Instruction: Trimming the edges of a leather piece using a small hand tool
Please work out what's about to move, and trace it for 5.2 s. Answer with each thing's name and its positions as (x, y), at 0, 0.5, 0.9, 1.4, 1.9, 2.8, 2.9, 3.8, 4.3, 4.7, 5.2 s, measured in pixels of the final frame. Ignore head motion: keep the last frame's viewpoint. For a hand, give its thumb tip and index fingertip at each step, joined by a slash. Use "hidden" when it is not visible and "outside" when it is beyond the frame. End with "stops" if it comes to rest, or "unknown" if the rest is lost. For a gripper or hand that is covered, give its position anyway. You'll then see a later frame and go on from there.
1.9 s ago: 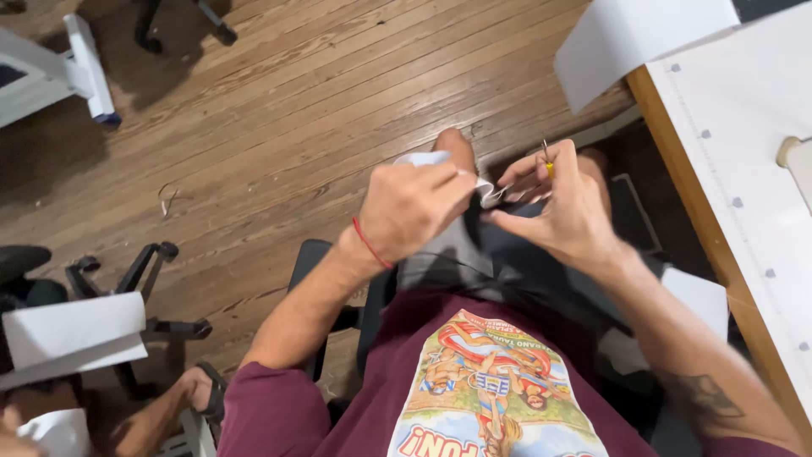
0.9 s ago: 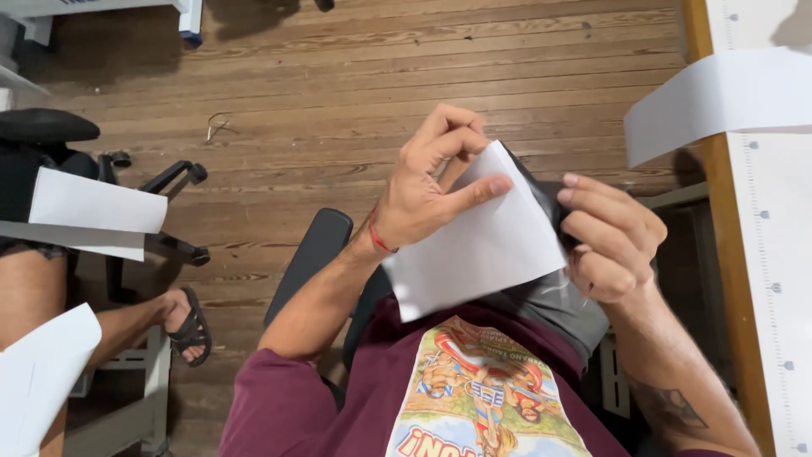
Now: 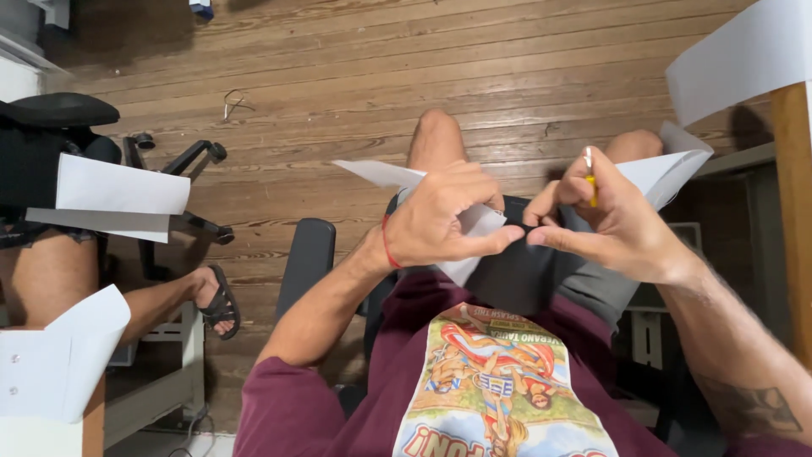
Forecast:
black and white stitched leather piece: (527, 260) (549, 293) (584, 315) (596, 333) (621, 297) (610, 260) (609, 258) (602, 246) (581, 243) (565, 231) (579, 245)
yellow-handled seam ripper: (591, 182) (609, 221) (670, 227) (660, 213) (711, 225) (575, 333) (575, 331) (570, 318) (569, 309) (575, 300) (645, 262)
left hand: (520, 233)/(491, 220) (522, 265)/(501, 264) (529, 284)/(529, 278) (547, 296)/(545, 291) (544, 320)/(528, 314) (544, 314)/(540, 305) (545, 313)/(545, 303) (546, 308)/(536, 299) (550, 304)/(547, 295) (537, 280)/(546, 275) (539, 284)/(537, 272)
right hand: (536, 233)/(588, 201) (545, 263)/(602, 247) (573, 276)/(661, 249) (583, 270)/(649, 234) (720, 228)/(706, 251) (584, 339)/(608, 361) (587, 337)/(611, 363) (585, 325)/(606, 355) (588, 312)/(593, 343) (597, 297)/(611, 336) (672, 267)/(620, 279)

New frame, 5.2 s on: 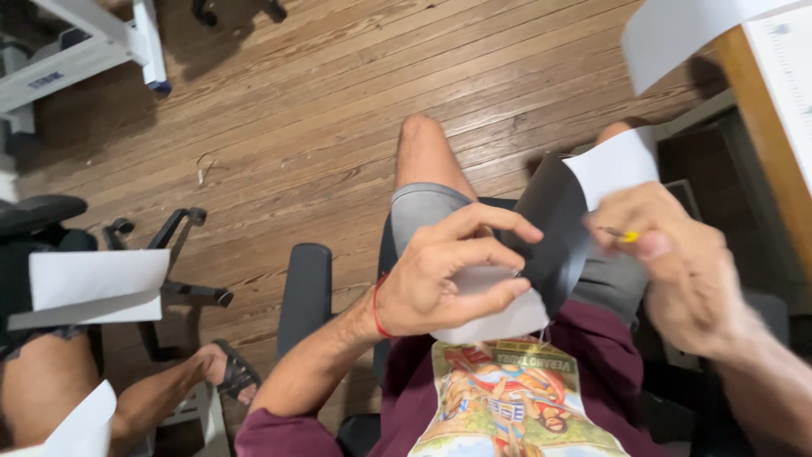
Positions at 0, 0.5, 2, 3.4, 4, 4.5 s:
black and white stitched leather piece: (554, 235) (546, 284) (546, 285) (560, 231) (559, 228) (560, 255)
yellow-handled seam ripper: (628, 236) (619, 220) (640, 201) (564, 265) (557, 271) (624, 207)
left hand: (523, 285)/(519, 272) (539, 273)/(526, 264) (522, 260)/(528, 262) (523, 257)/(527, 256) (526, 257)/(528, 256) (537, 266)/(537, 264)
right hand: (656, 236)/(610, 259) (547, 264)/(611, 245) (562, 254)/(621, 233) (574, 281)/(593, 297) (566, 284)/(585, 298) (617, 227)/(564, 204)

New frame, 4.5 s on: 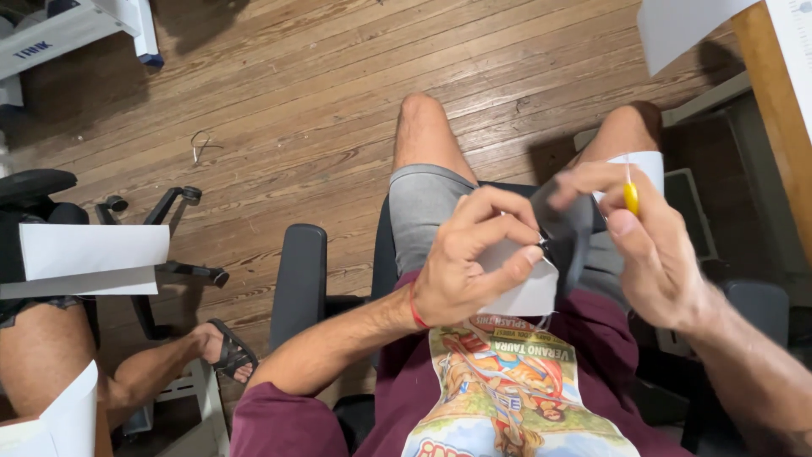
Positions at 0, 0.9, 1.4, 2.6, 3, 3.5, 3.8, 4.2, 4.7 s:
black and white stitched leather piece: (562, 241) (547, 259) (556, 278) (561, 224) (559, 222) (557, 220) (552, 219) (543, 218) (547, 213)
yellow-handled seam ripper: (631, 193) (615, 205) (613, 196) (566, 268) (574, 271) (564, 268) (561, 266) (557, 260) (554, 260)
left hand: (538, 252)/(537, 250) (536, 248)/(514, 256) (530, 259)/(540, 268) (529, 247)/(529, 252) (531, 249)/(514, 259) (533, 248)/(514, 256) (533, 247)/(515, 255) (531, 246)/(515, 252) (530, 241)/(530, 256)
right hand: (624, 214)/(568, 188) (557, 236)/(613, 244) (557, 248)/(592, 236) (569, 274)/(595, 288) (578, 277)/(600, 295) (567, 275)/(594, 292) (563, 274)/(583, 288) (562, 270)/(576, 286) (555, 274)/(564, 285)

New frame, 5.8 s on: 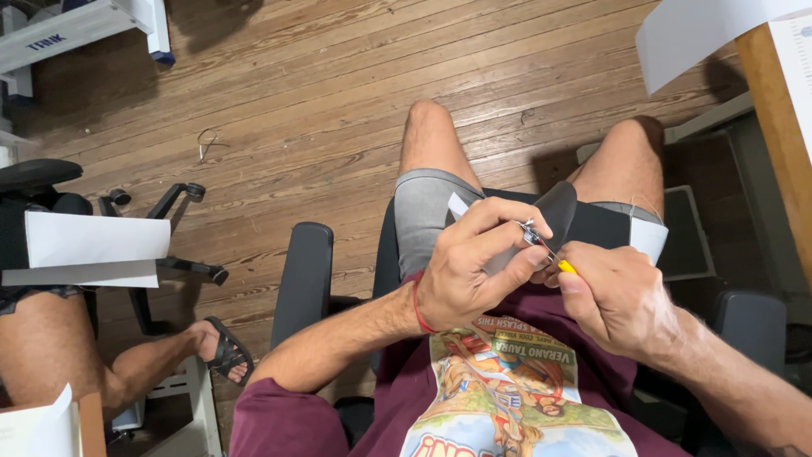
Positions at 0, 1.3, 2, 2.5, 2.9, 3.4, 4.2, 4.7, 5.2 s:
black and white stitched leather piece: (553, 221) (568, 276) (559, 286) (563, 238) (564, 240) (561, 236) (572, 275) (608, 272) (576, 301)
yellow-handled seam ripper: (565, 265) (638, 197) (587, 190) (571, 284) (571, 292) (562, 283) (625, 203) (755, 154) (638, 228)
left hand: (539, 249)/(534, 249) (537, 262)/(529, 265) (540, 263)/(550, 271) (540, 266)/(523, 275) (540, 268)/(520, 277) (541, 269)/(528, 274) (541, 277)/(528, 274) (519, 256)/(520, 263) (567, 295)/(535, 274)
right hand: (570, 277)/(551, 282) (571, 249)/(620, 229) (543, 236)/(571, 225) (570, 286)/(610, 309) (580, 290)/(606, 313) (571, 290)/(588, 307) (599, 250)/(603, 237) (657, 200)/(713, 188) (564, 267)/(619, 258)

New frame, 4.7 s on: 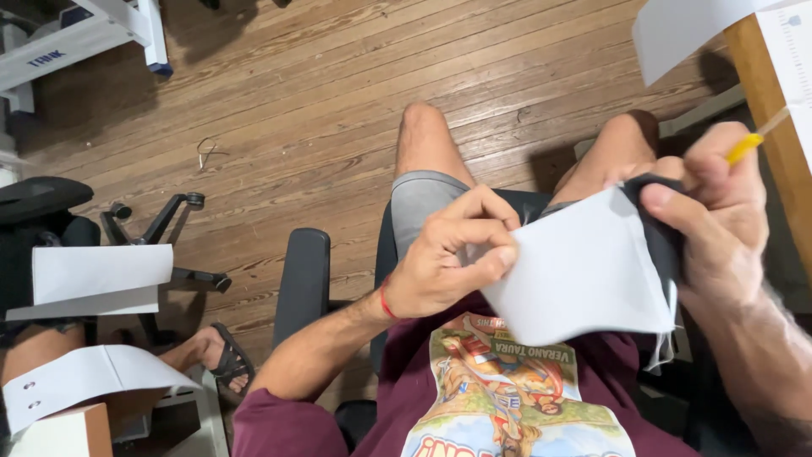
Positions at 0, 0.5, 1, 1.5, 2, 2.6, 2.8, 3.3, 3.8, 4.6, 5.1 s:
black and white stitched leather piece: (603, 267) (572, 297) (582, 298) (579, 305) (567, 248) (561, 244) (560, 241) (554, 241) (549, 237) (553, 232) (573, 269)
yellow-handled seam ripper: (746, 145) (632, 222) (647, 217) (585, 188) (578, 288) (572, 288) (569, 286) (565, 281) (559, 271) (552, 273) (624, 202)
left hand: (513, 253)/(515, 260) (562, 291)/(531, 271) (546, 284)/(547, 292) (543, 284)/(552, 294) (539, 266)/(538, 257) (541, 274)/(511, 279) (539, 272)/(515, 275) (536, 264)/(526, 258) (533, 261)/(530, 258) (529, 262)/(537, 269) (536, 273)/(552, 283)
right hand: (650, 193)/(705, 180) (559, 263)/(614, 252) (577, 255)/(629, 248) (557, 246)/(581, 228) (579, 295)/(623, 310) (581, 277)/(613, 304) (581, 274)/(609, 302) (554, 298)/(589, 296) (558, 278)/(588, 287) (552, 281)/(572, 289) (609, 240)/(608, 242)

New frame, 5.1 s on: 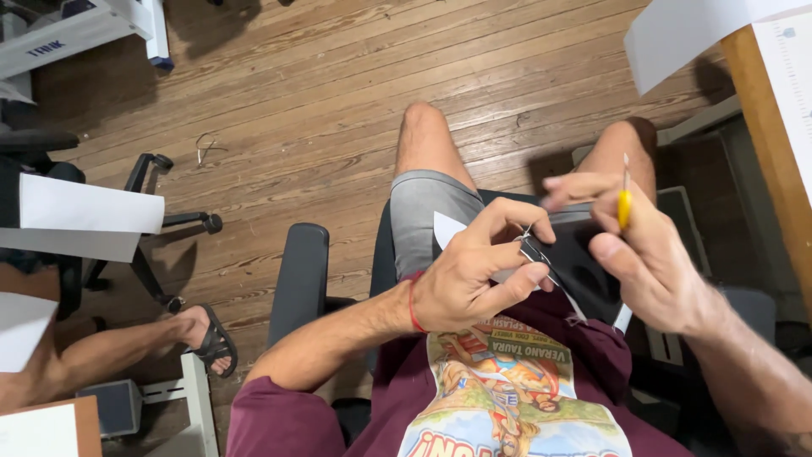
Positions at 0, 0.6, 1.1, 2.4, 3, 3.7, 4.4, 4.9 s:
black and white stitched leather piece: (574, 269) (568, 281) (557, 280) (569, 274) (567, 250) (561, 253) (551, 257) (553, 256)
yellow-handled seam ripper: (624, 203) (636, 198) (632, 211) (609, 186) (594, 291) (583, 286) (589, 289) (576, 283)
left hand: (537, 272)/(552, 283) (533, 255)/(515, 276) (548, 278)/(532, 239) (541, 265)/(499, 269) (545, 266)/(499, 271) (540, 268)/(523, 262) (544, 275)/(494, 268) (543, 274)/(499, 270)
right hand: (609, 240)/(608, 243) (557, 240)/(626, 235) (549, 260)/(625, 246) (585, 208)/(583, 208) (587, 287)/(631, 308) (575, 291)/(605, 299) (585, 289)/(623, 306) (569, 288)/(609, 301)

